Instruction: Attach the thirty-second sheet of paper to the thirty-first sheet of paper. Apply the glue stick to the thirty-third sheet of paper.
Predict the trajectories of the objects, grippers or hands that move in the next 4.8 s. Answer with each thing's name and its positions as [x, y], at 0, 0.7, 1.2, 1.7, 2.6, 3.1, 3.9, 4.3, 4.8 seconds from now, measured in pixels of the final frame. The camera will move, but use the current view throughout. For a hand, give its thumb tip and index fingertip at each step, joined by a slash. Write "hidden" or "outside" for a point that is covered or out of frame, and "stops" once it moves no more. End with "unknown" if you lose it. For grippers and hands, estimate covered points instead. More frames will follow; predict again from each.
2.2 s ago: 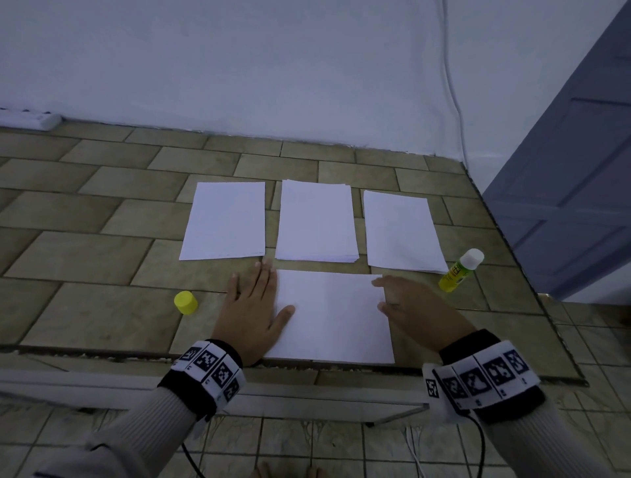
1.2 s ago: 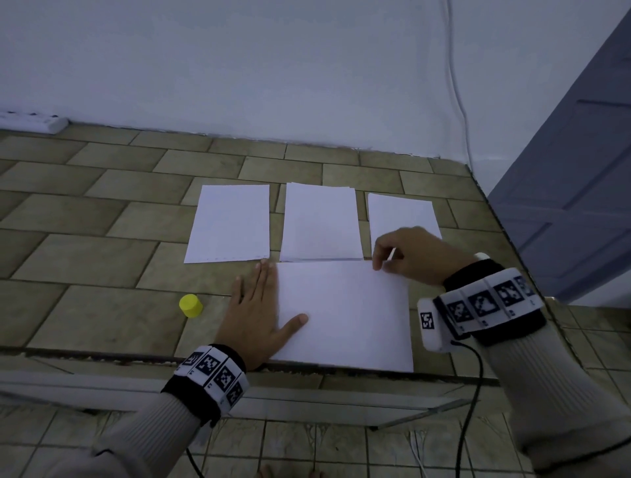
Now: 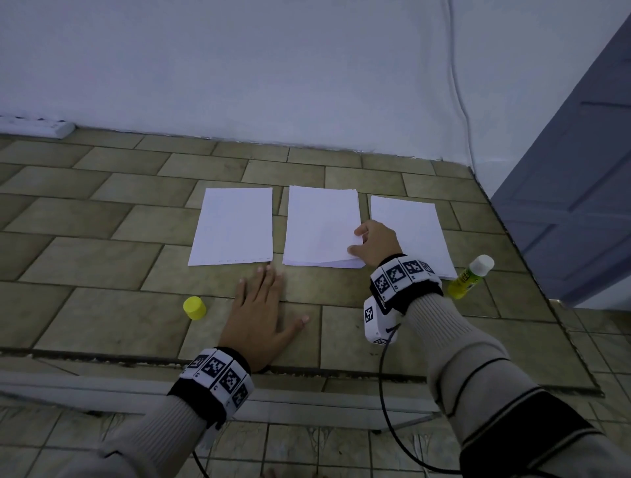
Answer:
yellow glue stick: [469, 277] [469, 277] [469, 277] [460, 275] [460, 275] [456, 276] [347, 263] [302, 253] [284, 257]
white paper sheet: [234, 226] [234, 226] [234, 226] [234, 223] [341, 268] [340, 312] [331, 322] stops
left hand: [305, 315]/[280, 271] [303, 312]/[279, 271] [269, 241]/[253, 225] [263, 252]/[247, 241] [312, 310]/[322, 287] [312, 324]/[302, 291] [301, 336]/[287, 290] stops
right hand: [350, 246]/[358, 232] [359, 234]/[366, 227] [449, 249]/[498, 239] [452, 269]/[466, 269] [451, 273]/[468, 269] [450, 282]/[464, 269] [339, 270]/[354, 251] [293, 263]/[301, 254] [277, 268]/[284, 249]

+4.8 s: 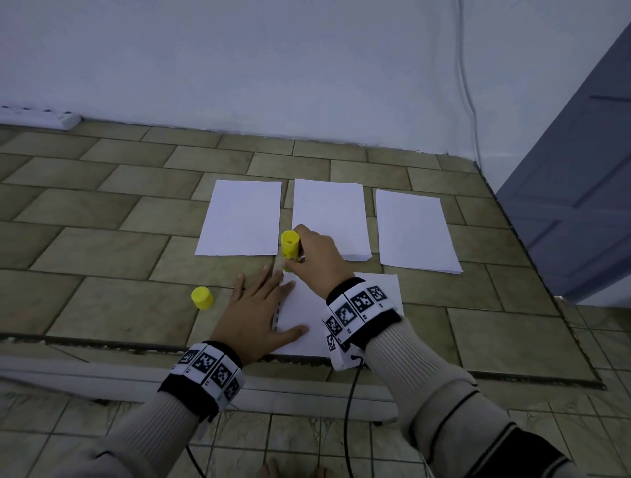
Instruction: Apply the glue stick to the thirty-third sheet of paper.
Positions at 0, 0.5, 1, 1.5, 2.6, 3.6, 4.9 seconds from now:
yellow glue stick: [290, 248] [303, 250] [389, 257] [369, 262] [392, 286] [299, 323] [332, 309]
left hand: [307, 326]/[294, 279] [306, 326]/[293, 279] [305, 325]/[293, 279] [306, 326]/[287, 274] [308, 331]/[287, 274] [284, 299]/[284, 284] [312, 346]/[288, 273]
right hand: [283, 259]/[291, 241] [297, 259]/[304, 243] [382, 266]/[390, 260] [360, 270]/[370, 269] [382, 292]/[391, 289] [291, 336]/[294, 317] [320, 320]/[323, 305]

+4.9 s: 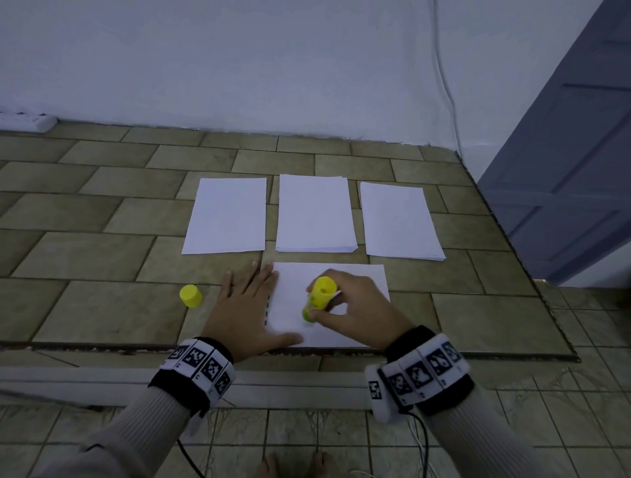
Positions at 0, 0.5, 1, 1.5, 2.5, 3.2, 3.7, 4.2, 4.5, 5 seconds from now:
yellow glue stick: [318, 299] [273, 310] [282, 258] [310, 266] [331, 255] [383, 300] [391, 308] [382, 260] [381, 247] [401, 277]
left hand: [302, 336]/[276, 268] [296, 334]/[278, 285] [301, 337]/[273, 266] [301, 334]/[279, 270] stops
right hand: [308, 310]/[311, 296] [270, 327]/[265, 301] [282, 273]/[284, 260] [308, 280]/[313, 270] [330, 269]/[332, 263] [375, 314]/[372, 302] [384, 323]/[379, 308] [376, 271]/[376, 260] [375, 258]/[379, 242] [402, 284]/[408, 276]

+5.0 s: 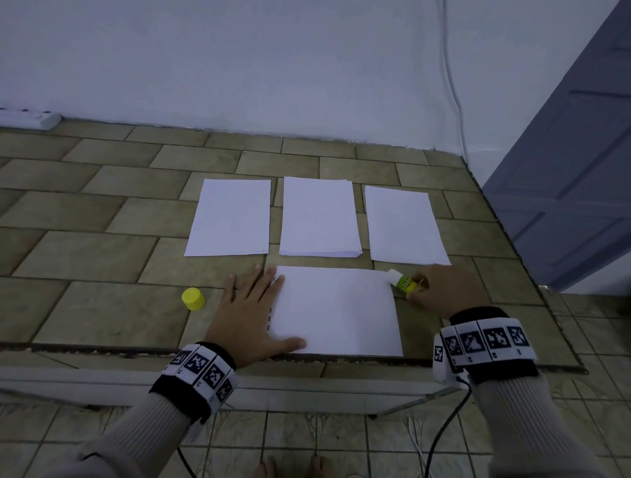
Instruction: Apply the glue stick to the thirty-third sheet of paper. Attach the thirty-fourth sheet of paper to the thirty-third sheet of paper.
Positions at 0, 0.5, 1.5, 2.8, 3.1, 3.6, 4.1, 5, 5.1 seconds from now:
yellow glue stick: [407, 285] [451, 263] stops
white paper sheet: [404, 225] [404, 225] [403, 223] [317, 262] [320, 264] [323, 273] [328, 269] [331, 303] [332, 304]
left hand: [305, 340]/[281, 274] [302, 337]/[279, 273] [300, 325]/[280, 274] [267, 266]/[275, 244] [268, 279]/[283, 259] [269, 277]/[290, 260] [278, 268]/[286, 262] [282, 303]/[285, 294] [282, 306]/[284, 297]
right hand: [407, 290]/[413, 283] [441, 267]/[458, 256] [374, 253]/[390, 245] [359, 302]/[352, 279] [369, 290]/[366, 260] [370, 279]/[371, 262] [383, 276]/[380, 264] [385, 318]/[380, 298] [385, 319]/[380, 298]

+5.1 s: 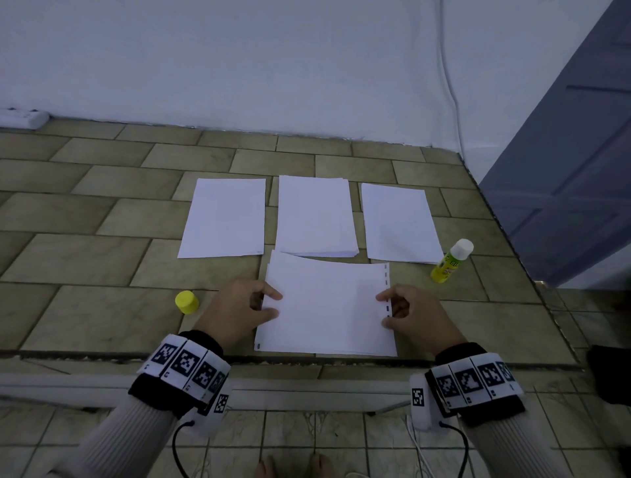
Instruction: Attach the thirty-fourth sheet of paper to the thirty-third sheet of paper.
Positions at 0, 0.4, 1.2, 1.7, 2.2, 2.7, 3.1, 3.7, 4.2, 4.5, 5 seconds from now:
left hand: [278, 308]/[280, 299] [276, 310]/[279, 300] [276, 316]/[278, 304] [280, 315]/[278, 283] [287, 294]/[271, 274] [284, 298]/[268, 286] [283, 294]/[268, 282] [281, 302]/[269, 279] [288, 298]/[271, 276] [294, 300]/[272, 272] [295, 302]/[275, 271]
right hand: [382, 320]/[377, 298] [383, 322]/[378, 299] [382, 321]/[376, 300] [384, 320]/[375, 300] [296, 308]/[308, 275] [294, 297]/[311, 263] [335, 300]/[357, 265] [337, 298]/[344, 266] [356, 284]/[369, 261] [347, 285]/[347, 261] [361, 275]/[362, 267]

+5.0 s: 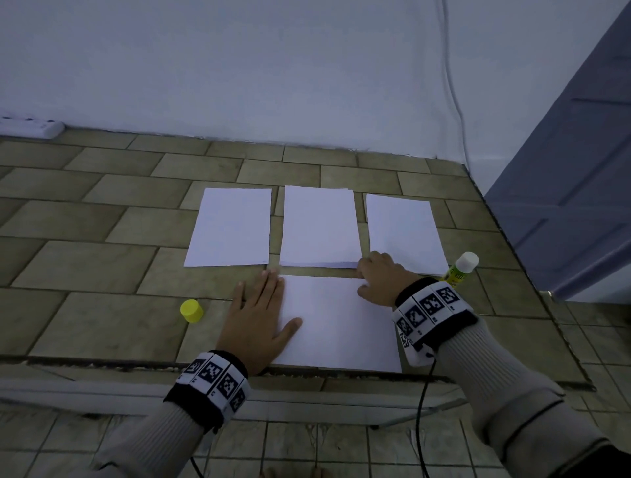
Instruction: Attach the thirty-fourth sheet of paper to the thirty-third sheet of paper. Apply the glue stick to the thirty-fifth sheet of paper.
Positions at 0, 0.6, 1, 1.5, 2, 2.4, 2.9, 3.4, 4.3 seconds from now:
white paper sheet: [333, 322] [344, 312] [338, 211] [320, 224] stops
white paper sheet: [231, 227] [231, 227] [231, 227] [231, 227] [231, 227] [231, 227] [231, 227] [230, 224] [276, 193]
left hand: [298, 313]/[279, 280] [300, 314]/[278, 271] [300, 313]/[280, 275] [300, 313]/[282, 276] [301, 314]/[281, 276] [300, 314]/[281, 276] [302, 297]/[285, 273] [267, 251]/[244, 234] [271, 223]/[267, 204]
right hand: [365, 286]/[366, 278] [394, 264]/[379, 274] [394, 222]/[387, 204] [352, 245]/[355, 231] [348, 245]/[353, 233] [346, 254]/[350, 240] [395, 216]/[402, 200] [435, 262]/[459, 252] [434, 276]/[448, 262]

